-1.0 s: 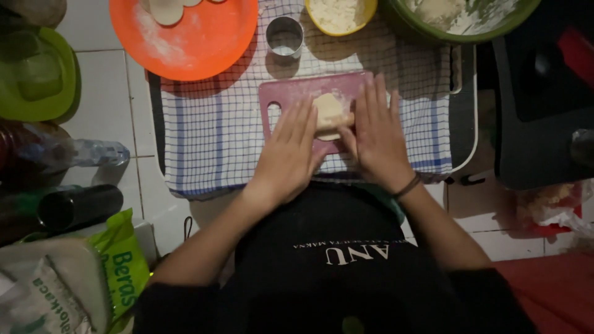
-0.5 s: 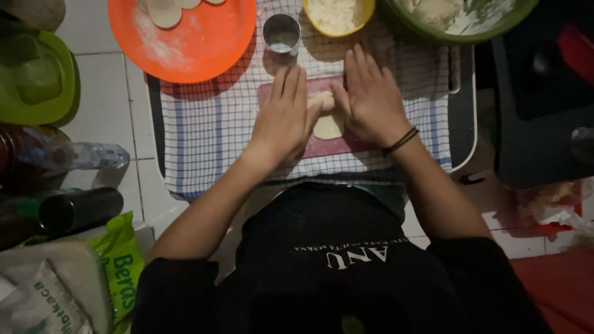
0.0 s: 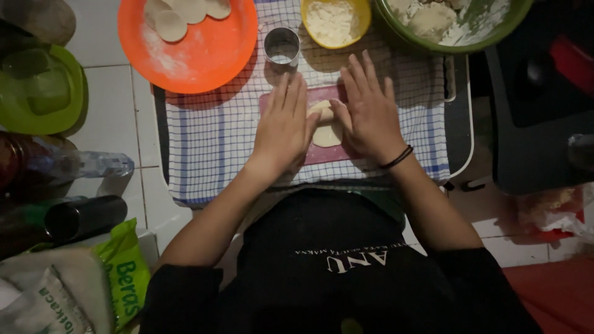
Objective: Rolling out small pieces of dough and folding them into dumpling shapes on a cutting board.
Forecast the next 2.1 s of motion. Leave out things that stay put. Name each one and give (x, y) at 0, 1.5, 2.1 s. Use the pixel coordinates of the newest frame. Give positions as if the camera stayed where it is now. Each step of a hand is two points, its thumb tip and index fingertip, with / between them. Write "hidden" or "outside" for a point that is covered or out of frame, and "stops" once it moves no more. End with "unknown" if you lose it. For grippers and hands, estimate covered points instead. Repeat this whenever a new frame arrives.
wooden rolling pin: (329, 112) (338, 108) (371, 88)
left hand: (319, 114)/(302, 80) (327, 154)/(315, 113) (316, 138)/(302, 85)
right hand: (331, 103)/(343, 68) (335, 141)/(346, 100) (378, 110)/(384, 94)

